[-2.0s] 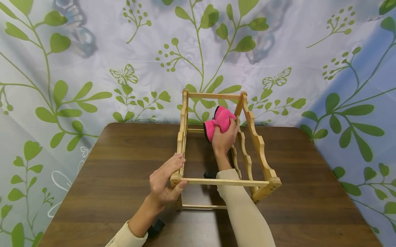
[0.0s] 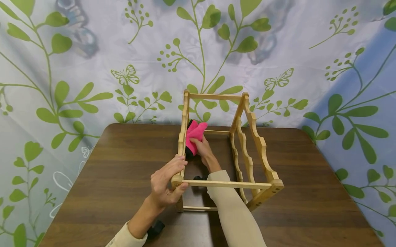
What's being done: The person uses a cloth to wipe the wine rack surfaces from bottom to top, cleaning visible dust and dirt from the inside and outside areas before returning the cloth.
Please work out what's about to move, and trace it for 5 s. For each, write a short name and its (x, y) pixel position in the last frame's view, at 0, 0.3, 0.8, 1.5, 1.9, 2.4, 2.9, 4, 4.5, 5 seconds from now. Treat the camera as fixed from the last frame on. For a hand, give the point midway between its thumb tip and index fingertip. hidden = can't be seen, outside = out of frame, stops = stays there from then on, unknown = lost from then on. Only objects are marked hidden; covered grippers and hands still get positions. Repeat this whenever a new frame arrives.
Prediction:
pink cloth with black trim: (195, 135) (195, 135) (205, 136) (199, 107) (192, 108) (189, 115) (184, 134) (186, 153) (189, 137) (201, 131)
right hand: (195, 135) (198, 135) (212, 134) (205, 105) (195, 102) (192, 108) (190, 129) (190, 155) (199, 130) (209, 125)

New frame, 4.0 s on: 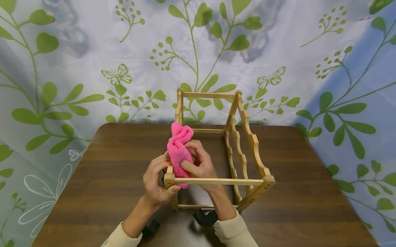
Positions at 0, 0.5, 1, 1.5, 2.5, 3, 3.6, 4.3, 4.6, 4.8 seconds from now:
pink cloth with black trim: (179, 152) (182, 137) (195, 130) (183, 131) (179, 132) (181, 143) (181, 156) (184, 189) (185, 189) (184, 184)
right hand: (183, 155) (192, 129) (203, 124) (186, 122) (181, 122) (183, 130) (181, 145) (179, 179) (180, 178) (182, 176)

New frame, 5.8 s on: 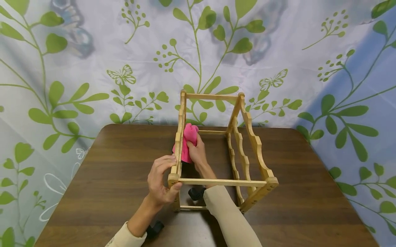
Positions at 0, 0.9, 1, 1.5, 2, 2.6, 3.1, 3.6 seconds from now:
pink cloth with black trim: (187, 142) (186, 143) (186, 143) (186, 150) (185, 157) (186, 186) (186, 191) (183, 174)
right hand: (193, 136) (186, 141) (185, 141) (186, 146) (187, 153) (183, 176) (179, 185) (184, 168)

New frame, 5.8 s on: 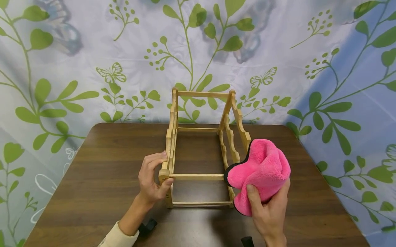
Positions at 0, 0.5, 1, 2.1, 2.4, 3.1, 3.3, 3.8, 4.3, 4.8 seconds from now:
wooden wine rack: (206, 146) (206, 147) (206, 147) (202, 144) (202, 144) (199, 143) (200, 144) (199, 144) (197, 146) (193, 147)
pink cloth with black trim: (260, 174) (279, 185) (264, 178) (236, 203) (232, 210) (229, 209) (227, 206) (229, 205) (279, 187) (233, 183)
left hand: (169, 170) (170, 169) (170, 169) (163, 162) (163, 161) (217, 171) (224, 174) (219, 172) (216, 174) (203, 177)
right hand: (264, 176) (286, 189) (267, 180) (240, 201) (234, 204) (232, 200) (231, 193) (234, 191) (293, 185) (243, 193)

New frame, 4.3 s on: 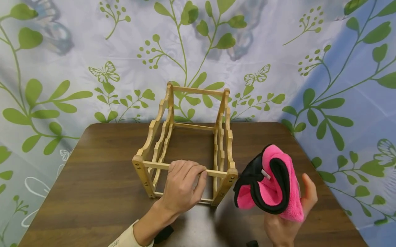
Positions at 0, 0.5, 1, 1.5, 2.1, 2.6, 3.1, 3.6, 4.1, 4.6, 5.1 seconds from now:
pink cloth with black trim: (270, 183) (226, 180) (219, 174) (218, 161) (227, 146) (236, 133) (245, 124) (247, 128) (241, 141) (233, 173) (212, 171)
left hand: (208, 171) (195, 174) (186, 175) (178, 175) (176, 173) (172, 174) (168, 173) (165, 171) (167, 170) (168, 170) (173, 177)
right hand: (284, 180) (235, 189) (223, 181) (225, 166) (234, 146) (246, 130) (256, 119) (255, 124) (244, 141) (243, 173) (216, 180)

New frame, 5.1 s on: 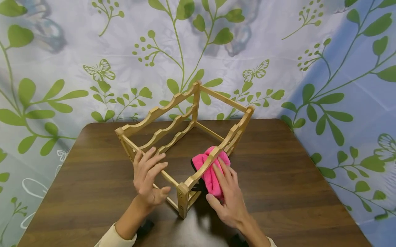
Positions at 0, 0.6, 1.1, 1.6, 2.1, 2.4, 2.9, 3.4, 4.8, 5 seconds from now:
pink cloth with black trim: (210, 169) (201, 184) (207, 172) (212, 165) (228, 155) (235, 151) (236, 150) (235, 156) (186, 187) (171, 195)
left hand: (170, 177) (192, 186) (184, 183) (175, 183) (167, 181) (162, 181) (160, 178) (149, 167) (134, 155) (135, 156)
right hand: (214, 178) (192, 201) (196, 186) (212, 171) (222, 159) (232, 153) (231, 153) (228, 158) (182, 195) (165, 203)

